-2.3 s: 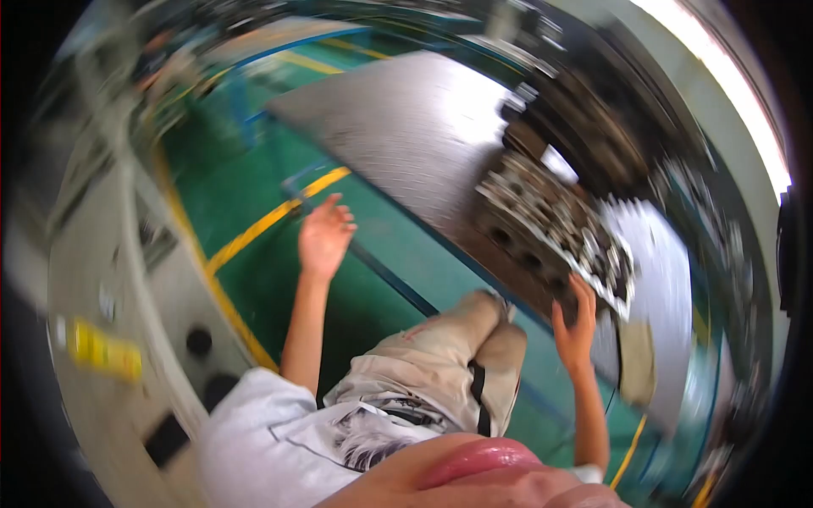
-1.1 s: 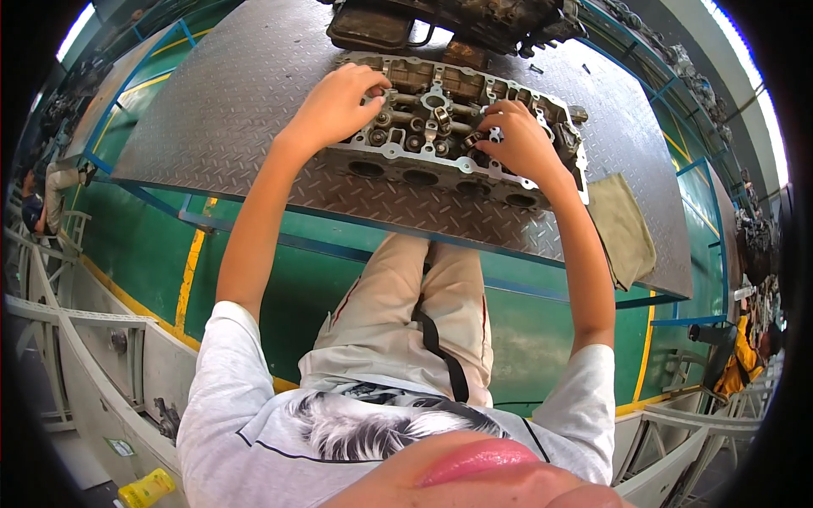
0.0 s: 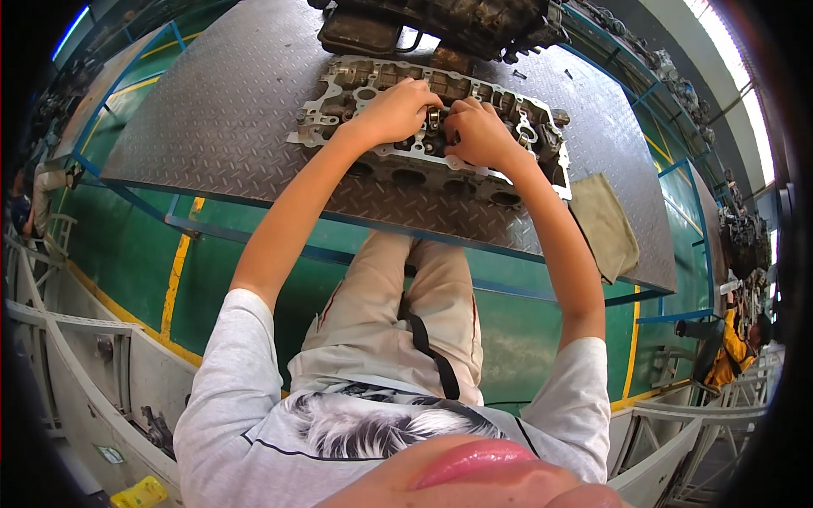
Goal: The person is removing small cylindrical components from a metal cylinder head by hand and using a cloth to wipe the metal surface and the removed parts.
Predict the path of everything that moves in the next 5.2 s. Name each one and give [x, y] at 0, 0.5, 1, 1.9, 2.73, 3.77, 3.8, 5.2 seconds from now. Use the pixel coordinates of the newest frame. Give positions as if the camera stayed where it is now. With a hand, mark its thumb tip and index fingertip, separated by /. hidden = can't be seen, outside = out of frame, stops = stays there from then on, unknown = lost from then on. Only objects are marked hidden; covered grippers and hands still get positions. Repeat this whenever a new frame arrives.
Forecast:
left hand: [426, 110]/[438, 107] [418, 106]/[429, 103] [396, 104]/[416, 96] [415, 119]/[440, 97] [413, 120]/[431, 99] stops
right hand: [451, 151]/[455, 139] [464, 114]/[476, 112] [526, 118]/[529, 119] [523, 153]/[532, 135] [466, 147]/[465, 130] [467, 121]/[467, 114] [468, 121]/[467, 114] [463, 127]/[462, 113]

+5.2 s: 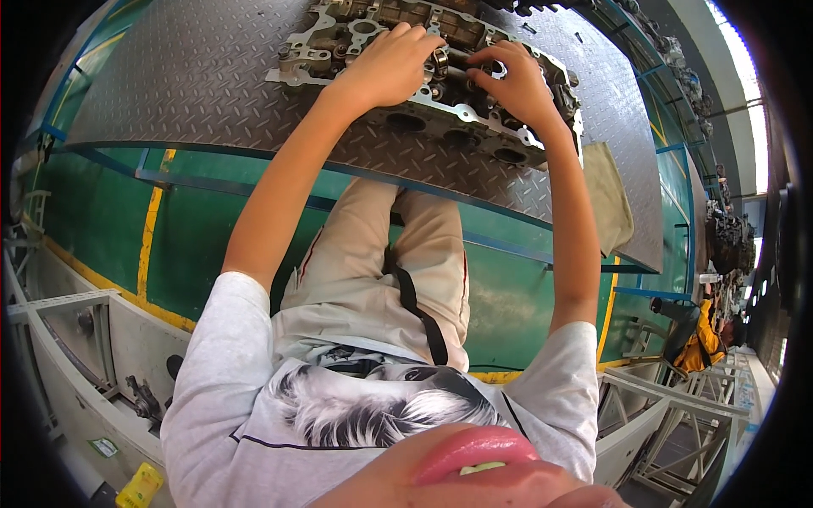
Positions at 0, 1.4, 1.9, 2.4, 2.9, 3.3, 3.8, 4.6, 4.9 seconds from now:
left hand: [411, 59]/[439, 39] [412, 58]/[430, 40] [409, 61]/[425, 42] [409, 58]/[428, 38] [421, 67]/[431, 45] [425, 73]/[428, 55] stops
right hand: [474, 73]/[474, 59] [532, 109]/[547, 91] [550, 100]/[560, 92] [559, 91]/[557, 74] [547, 96]/[548, 86] stops

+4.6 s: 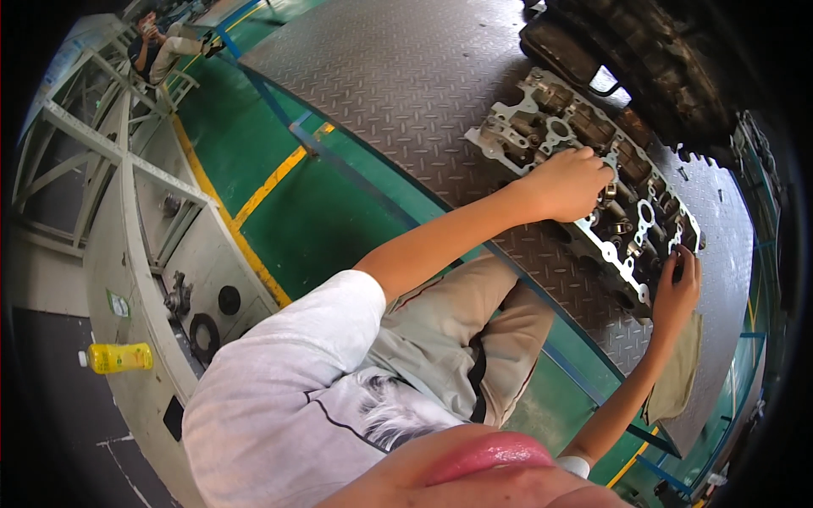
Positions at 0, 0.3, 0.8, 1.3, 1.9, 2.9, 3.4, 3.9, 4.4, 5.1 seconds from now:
left hand: [588, 196]/[601, 182] [588, 193]/[599, 178] [593, 194]/[612, 181] [592, 194]/[605, 180] [585, 176]/[608, 166] [592, 189]/[611, 187] [598, 190]/[613, 186] [602, 192]/[608, 186] [601, 199]/[617, 188] [607, 198]/[618, 181]

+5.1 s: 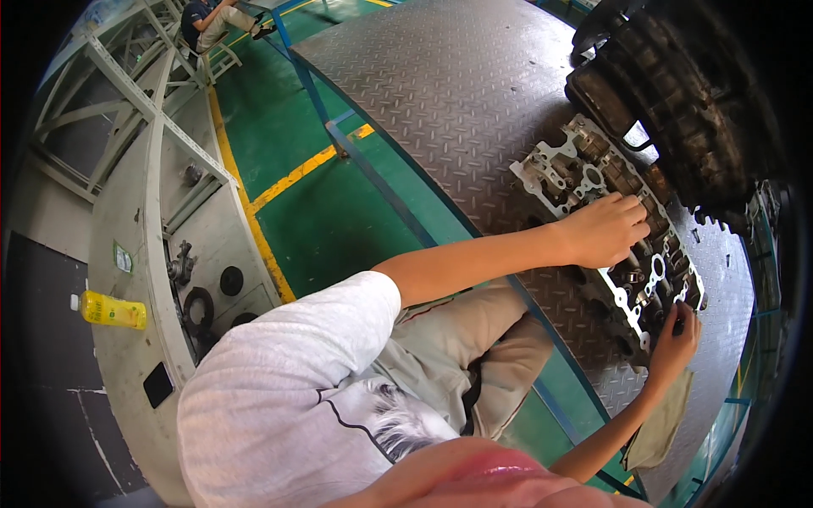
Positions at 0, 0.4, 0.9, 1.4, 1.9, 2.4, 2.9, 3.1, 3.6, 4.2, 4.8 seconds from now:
left hand: [625, 248]/[638, 233] [622, 248]/[622, 229] [624, 254]/[629, 235] [621, 248]/[630, 236] [612, 238]/[633, 229] [627, 246]/[644, 244] [625, 249]/[630, 238] [624, 247]/[623, 234] [624, 253]/[622, 235] [624, 246]/[635, 237] [634, 248]/[648, 242]
right hand: [679, 308]/[684, 302] [680, 308]/[685, 301] [679, 311]/[683, 306] [677, 307]/[679, 306] [672, 307]/[677, 304] [668, 308]/[677, 305] [634, 282]/[651, 289] [627, 281]/[645, 283] [629, 274]/[646, 272] [651, 277]/[656, 274] [653, 281]/[660, 266]

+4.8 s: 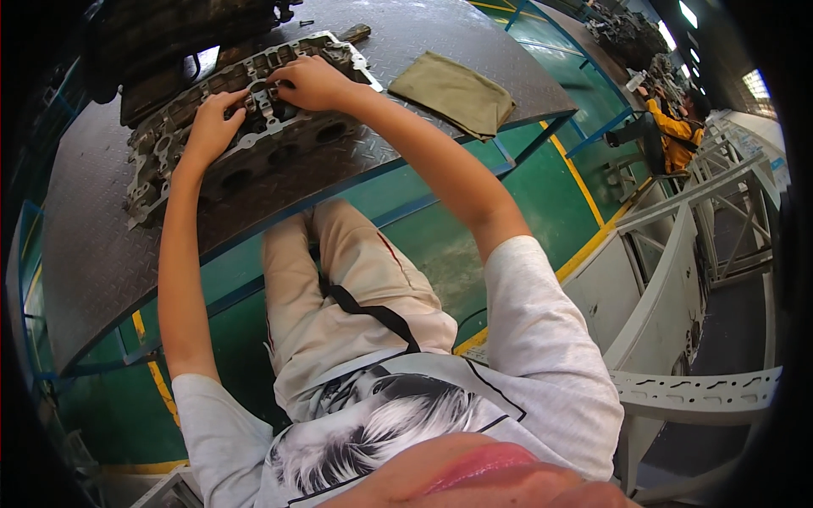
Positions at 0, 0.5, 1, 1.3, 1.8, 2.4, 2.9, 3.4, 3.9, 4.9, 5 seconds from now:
left hand: [239, 111]/[243, 92] [231, 117]/[222, 106] [237, 120]/[229, 107] [239, 117]/[231, 108] [225, 108]/[226, 106] [232, 115]/[224, 113] [224, 112]/[217, 114] [237, 110]/[222, 113] [237, 113]/[217, 117] [232, 115]/[212, 119] [234, 115]/[211, 119]
right hand: [280, 92]/[272, 81] [300, 89]/[298, 72] [310, 85]/[306, 71] [311, 82]/[306, 70] [314, 70]/[317, 61] [308, 72]/[312, 65] [310, 73]/[306, 54] [318, 69]/[310, 58] [320, 72]/[307, 59] stops

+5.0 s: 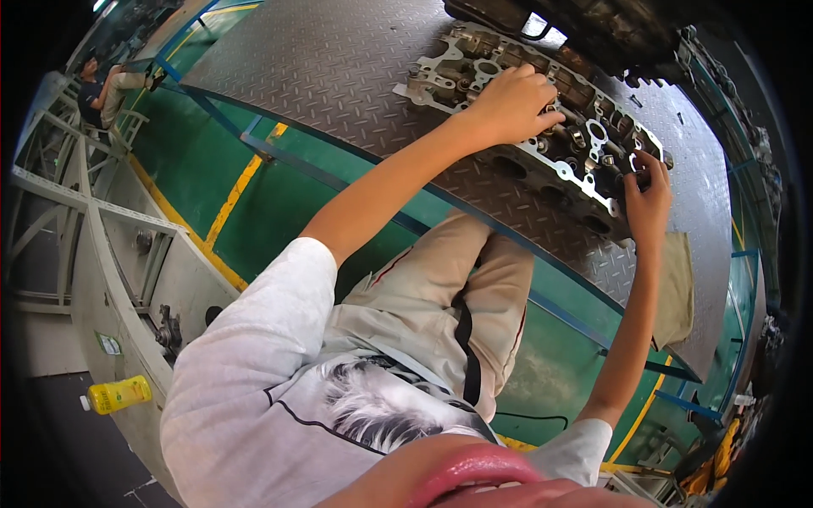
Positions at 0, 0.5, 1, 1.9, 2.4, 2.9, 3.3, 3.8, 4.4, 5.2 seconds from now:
left hand: [563, 126]/[543, 102] [557, 119]/[549, 100] [550, 106]/[538, 98] [485, 75]/[483, 69] [512, 68]/[509, 61] [519, 80]/[526, 78] [534, 81]/[525, 74] [524, 63]/[531, 62] [524, 60]/[513, 55] [524, 72]/[522, 65]
right hand: [634, 175]/[637, 153] [629, 168]/[631, 155] [592, 143]/[596, 125] [578, 129]/[590, 120] [578, 129]/[586, 123] stops

